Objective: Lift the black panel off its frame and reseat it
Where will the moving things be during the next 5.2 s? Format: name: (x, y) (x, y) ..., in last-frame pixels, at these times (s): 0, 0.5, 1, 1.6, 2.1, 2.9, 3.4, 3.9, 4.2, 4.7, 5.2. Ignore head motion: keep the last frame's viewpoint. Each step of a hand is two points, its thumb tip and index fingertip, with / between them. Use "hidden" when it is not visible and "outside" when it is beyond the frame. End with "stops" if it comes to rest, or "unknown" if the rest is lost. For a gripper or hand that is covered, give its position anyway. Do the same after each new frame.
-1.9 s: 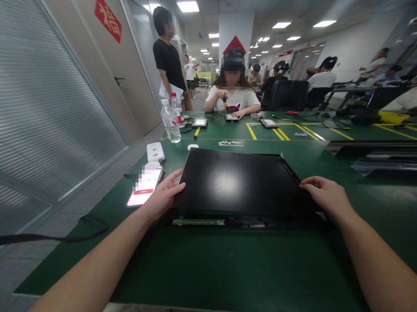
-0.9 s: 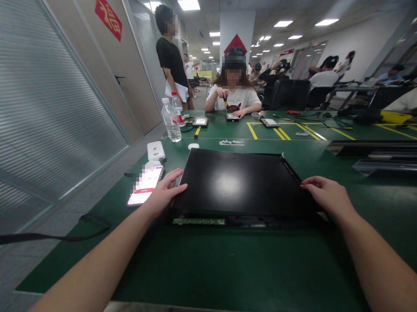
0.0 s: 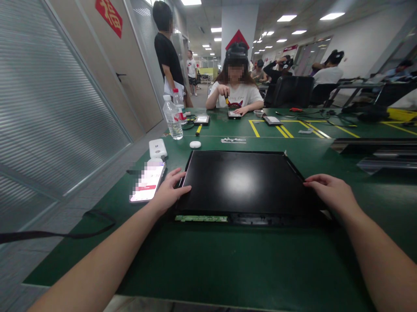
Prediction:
left hand: (191, 186)/(190, 174) (191, 188)/(189, 177) (191, 189)/(190, 178) (191, 189)/(191, 179) (196, 200)/(199, 184) (189, 210)/(200, 198) (190, 188)/(190, 177) (183, 185)/(185, 182) (183, 184)/(187, 181) (184, 179)/(184, 170) (189, 178)/(178, 169)

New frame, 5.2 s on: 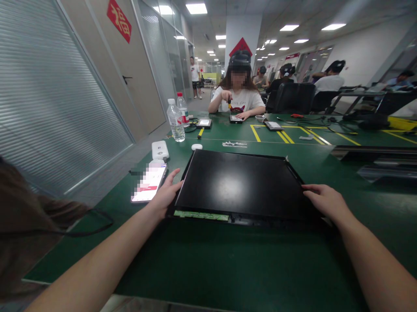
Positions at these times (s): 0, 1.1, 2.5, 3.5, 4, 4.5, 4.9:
black flat panel: (244, 184) (243, 183) hidden (345, 172) (338, 173) stops
left hand: (190, 180)/(180, 171) (193, 180)/(192, 169) (192, 188)/(194, 178) (188, 190)/(195, 186) stops

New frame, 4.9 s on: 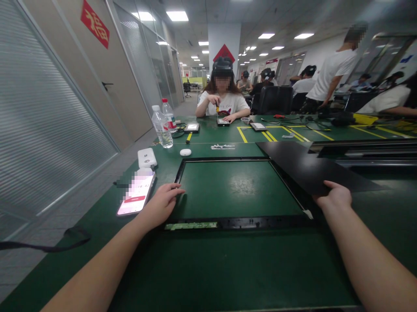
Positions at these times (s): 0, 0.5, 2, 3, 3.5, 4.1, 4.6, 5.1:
black flat panel: (315, 167) (317, 164) (240, 180) (225, 179) (228, 181) (230, 182) stops
left hand: (177, 199)/(186, 194) (178, 197)/(185, 192) (164, 180)/(171, 167) (165, 181)/(170, 168) (170, 184)/(175, 174) (176, 186)/(180, 176) stops
right hand: (319, 183)/(329, 179) (319, 177)/(330, 174) (294, 183)/(289, 174) (291, 178)/(289, 172) (290, 179)/(291, 173) (292, 179)/(293, 176) stops

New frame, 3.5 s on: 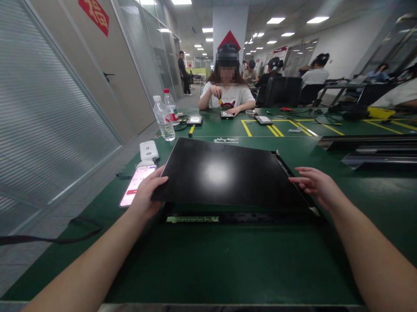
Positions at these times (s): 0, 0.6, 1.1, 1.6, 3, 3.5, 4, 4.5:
left hand: (171, 177)/(176, 167) (178, 179)/(182, 169) (179, 181)/(183, 169) (180, 181)/(184, 170) (182, 184)/(185, 170) stops
right hand: (295, 175)/(297, 169) (298, 175)/(299, 171) (299, 174)/(300, 173) (297, 174)/(298, 174) (294, 179)/(293, 180) stops

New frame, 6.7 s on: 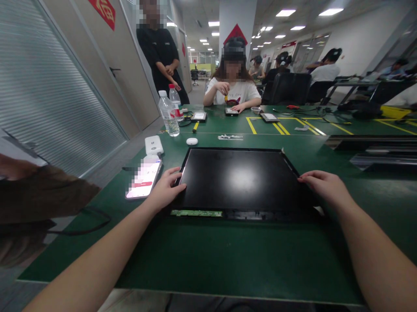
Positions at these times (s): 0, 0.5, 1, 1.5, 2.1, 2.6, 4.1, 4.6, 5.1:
left hand: (188, 184)/(188, 177) (187, 185)/(188, 178) (188, 185)/(188, 178) (188, 185)/(188, 177) (189, 184)/(186, 178) (190, 184)/(186, 177) (188, 185)/(185, 177) (189, 186)/(187, 173) (189, 205)/(196, 187)

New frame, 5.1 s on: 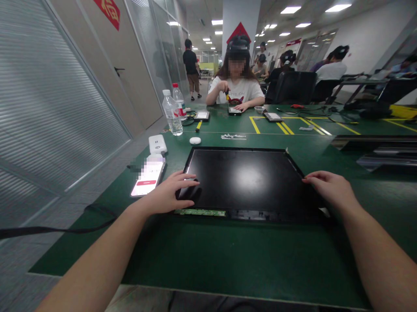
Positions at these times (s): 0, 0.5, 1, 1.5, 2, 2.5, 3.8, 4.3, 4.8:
left hand: (193, 203)/(199, 186) (190, 205)/(198, 188) (188, 206)/(196, 188) (188, 205)/(197, 187) (194, 197)/(195, 184) (193, 191)/(195, 184) (184, 176)/(190, 168) (186, 175)/(183, 166) (191, 175)/(189, 164)

